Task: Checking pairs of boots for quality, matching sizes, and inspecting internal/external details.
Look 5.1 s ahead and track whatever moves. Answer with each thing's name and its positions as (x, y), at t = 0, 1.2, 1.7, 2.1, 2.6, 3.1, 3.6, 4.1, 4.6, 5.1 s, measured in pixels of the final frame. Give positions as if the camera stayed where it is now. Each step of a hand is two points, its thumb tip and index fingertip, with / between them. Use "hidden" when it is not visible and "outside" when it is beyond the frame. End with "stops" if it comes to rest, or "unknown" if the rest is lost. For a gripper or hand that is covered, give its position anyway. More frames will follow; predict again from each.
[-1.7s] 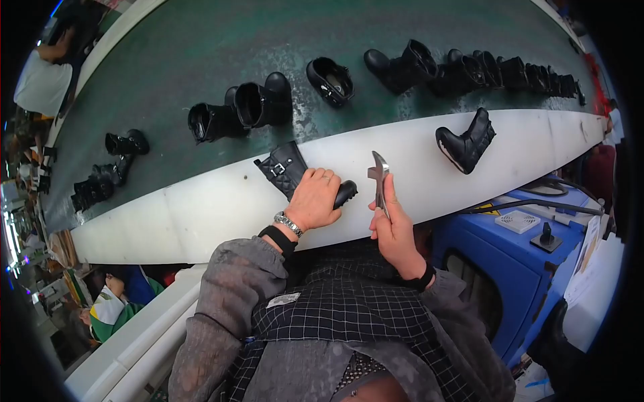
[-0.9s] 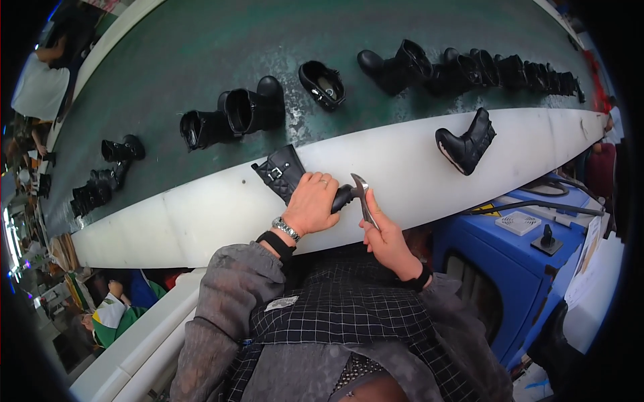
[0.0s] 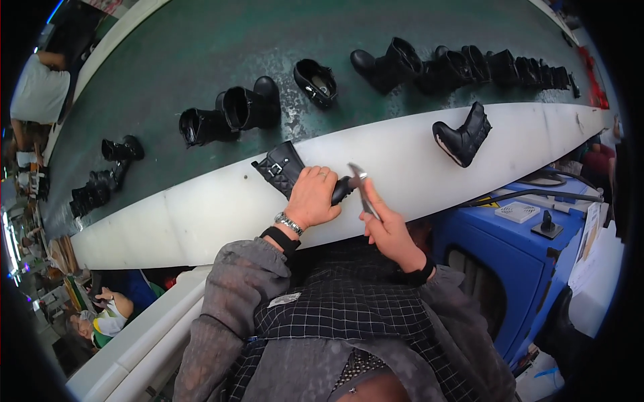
metal lasting pliers: (361, 189) (409, 174) stops
black buckled boot: (295, 175) (339, 223) (354, 222) (360, 225) (366, 220) (352, 222) (385, 229) (376, 224) (372, 218) (366, 193)
left hand: (335, 202)/(332, 185) (330, 200)/(311, 168) (321, 202)/(313, 186) (326, 204)/(316, 195) (341, 199)/(360, 202) (329, 205)/(348, 199) (359, 209)/(359, 206) (354, 205)/(360, 199) (345, 196)/(350, 189) (340, 177)/(337, 171)
right hand: (369, 217)/(372, 179) (366, 199)/(346, 183) (372, 208)/(373, 182) (352, 235)/(352, 209) (353, 228)/(353, 206) (350, 220)/(347, 205) (360, 239)/(367, 218) (362, 219)/(365, 207) (358, 211)/(356, 200) (348, 214)/(352, 190)

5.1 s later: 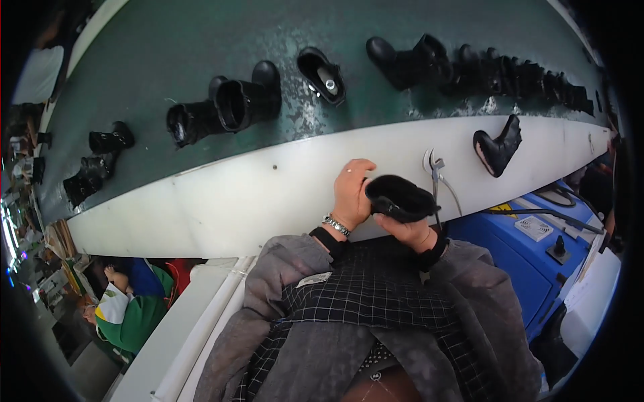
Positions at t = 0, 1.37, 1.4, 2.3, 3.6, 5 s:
black buckled boot: (399, 199) (360, 256) (360, 255) (355, 240) (401, 174) (401, 192)
black buckled boot: (194, 119) (194, 119) (194, 119) (194, 119) (197, 119) (366, 233)
left hand: (373, 179)/(368, 170) (334, 252)/(301, 227) (332, 248)/(300, 223) (318, 221)/(279, 194) (217, 120)/(198, 127) (346, 210)/(332, 200)
right hand: (378, 219)/(385, 195) (366, 239)/(364, 256) (366, 239)/(364, 254) (361, 233)/(352, 235) (398, 193)/(408, 163) (397, 221)/(403, 189)

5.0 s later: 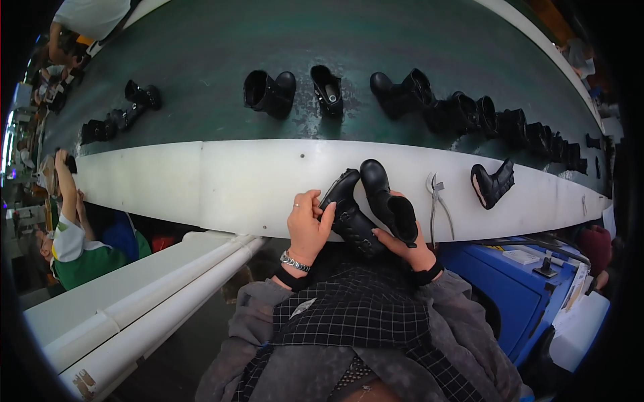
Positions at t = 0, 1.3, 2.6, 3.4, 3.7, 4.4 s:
black buckled boot: (387, 201) (376, 200) (370, 158) (371, 158) (373, 157) (350, 206)
black buckled boot: (347, 213) (289, 209) (316, 160) (323, 159) (323, 157) (314, 190)
left hand: (332, 208)/(322, 196) (293, 182)/(321, 182) (296, 187)/(306, 180) (303, 186)/(314, 178) (303, 187)/(312, 177) (316, 219)/(297, 193)
right hand: (380, 230)/(390, 197) (381, 196)/(387, 178) (393, 182)/(379, 178) (390, 184)/(378, 181) (391, 185)/(377, 179) (358, 201)/(363, 175)

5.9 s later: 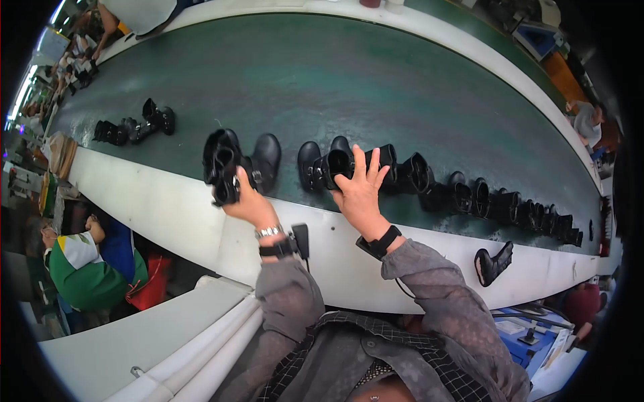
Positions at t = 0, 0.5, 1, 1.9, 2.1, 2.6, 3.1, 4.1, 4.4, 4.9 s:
black buckled boot: (252, 166) (271, 166) stops
black buckled boot: (325, 167) (326, 168) (294, 162) (276, 245) (265, 258) stops
black buckled boot: (372, 161) (372, 161) (331, 152) (304, 237) (292, 240) (292, 240) (322, 250) (343, 259) (354, 265) (362, 279)
black buckled boot: (411, 175) (411, 175) (411, 175) (397, 169) (407, 179) (414, 260) (426, 268) (430, 267) (406, 271) (405, 283)
left hand: (244, 169)/(234, 168) (330, 211)/(298, 191) (326, 184)/(278, 173) (296, 249)/(266, 244) (289, 275)/(264, 273) (314, 263)/(291, 252) (323, 260)/(323, 251) (353, 277)/(349, 262) (344, 268)/(344, 254) (369, 269)/(360, 246)
right hand: (338, 190)/(342, 186) (332, 196)/(337, 173) (333, 179)/(341, 160) (381, 182)/(392, 170) (397, 177)/(394, 176) (418, 255)/(401, 248) (423, 265)/(406, 257) (411, 280)/(410, 262) (408, 269)/(405, 254) (398, 278)/(404, 251)

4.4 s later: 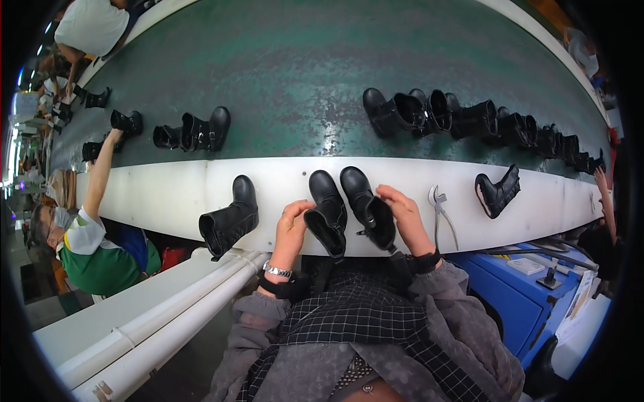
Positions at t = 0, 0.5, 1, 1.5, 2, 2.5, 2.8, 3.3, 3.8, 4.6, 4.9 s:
black buckled boot: (326, 212) (334, 224) (336, 227) (348, 224) (358, 226) (347, 222) (318, 182) (327, 182) (320, 180) (263, 138) (251, 103)
black buckled boot: (368, 207) (363, 220) (368, 226) (377, 226) (390, 223) (399, 190) (395, 174) (377, 178) (367, 175) (296, 124) (282, 98)
left hand: (312, 216)/(310, 201) (333, 212)/(323, 189) (333, 215)/(325, 191) (346, 211)/(338, 192) (361, 208)/(349, 188) (335, 200)/(330, 197) (298, 197)/(312, 197) (304, 199)/(319, 200) (297, 200)/(313, 200) (266, 145)/(278, 134) (251, 119)/(261, 111)
right hand: (382, 207)/(377, 190) (368, 217)/(372, 187) (367, 219)/(371, 190) (375, 215)/(375, 195) (390, 199)/(377, 189) (416, 185)/(397, 182) (418, 191)/(398, 187) (400, 196)/(381, 196) (391, 193)/(373, 193) (327, 123)/(307, 129) (301, 106)/(301, 108)

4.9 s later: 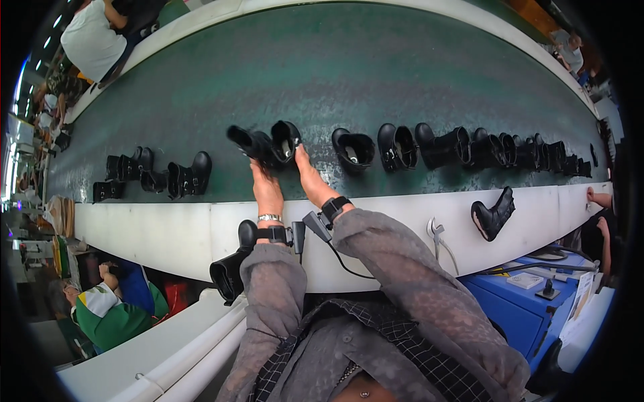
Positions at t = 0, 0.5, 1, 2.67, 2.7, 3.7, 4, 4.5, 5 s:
black buckled boot: (232, 264) (232, 264) (241, 260) (321, 242) (321, 242) (273, 256) stops
black buckled boot: (353, 150) (350, 151) (364, 206) (397, 232) (397, 232) (428, 232) (423, 232) (436, 226) (419, 225)
black buckled boot: (397, 147) (397, 147) (397, 147) (397, 147) (397, 147) (397, 147) (374, 144) (360, 209) (354, 234)
left hand: (253, 160)/(263, 151) (297, 255)/(296, 254) (259, 252)/(247, 251) (326, 247)/(330, 233) (326, 247)/(330, 233) (370, 223)/(346, 190) (388, 160)/(355, 142) (346, 207)/(362, 198) (342, 237)/(359, 225)
right hand: (303, 147)/(302, 147) (345, 173)/(371, 156) (376, 207)/(371, 199) (408, 239)/(393, 231) (408, 239)/(393, 231) (422, 246)/(425, 235) (415, 248)/(422, 236) (439, 237)/(436, 225) (430, 235)/(413, 223)

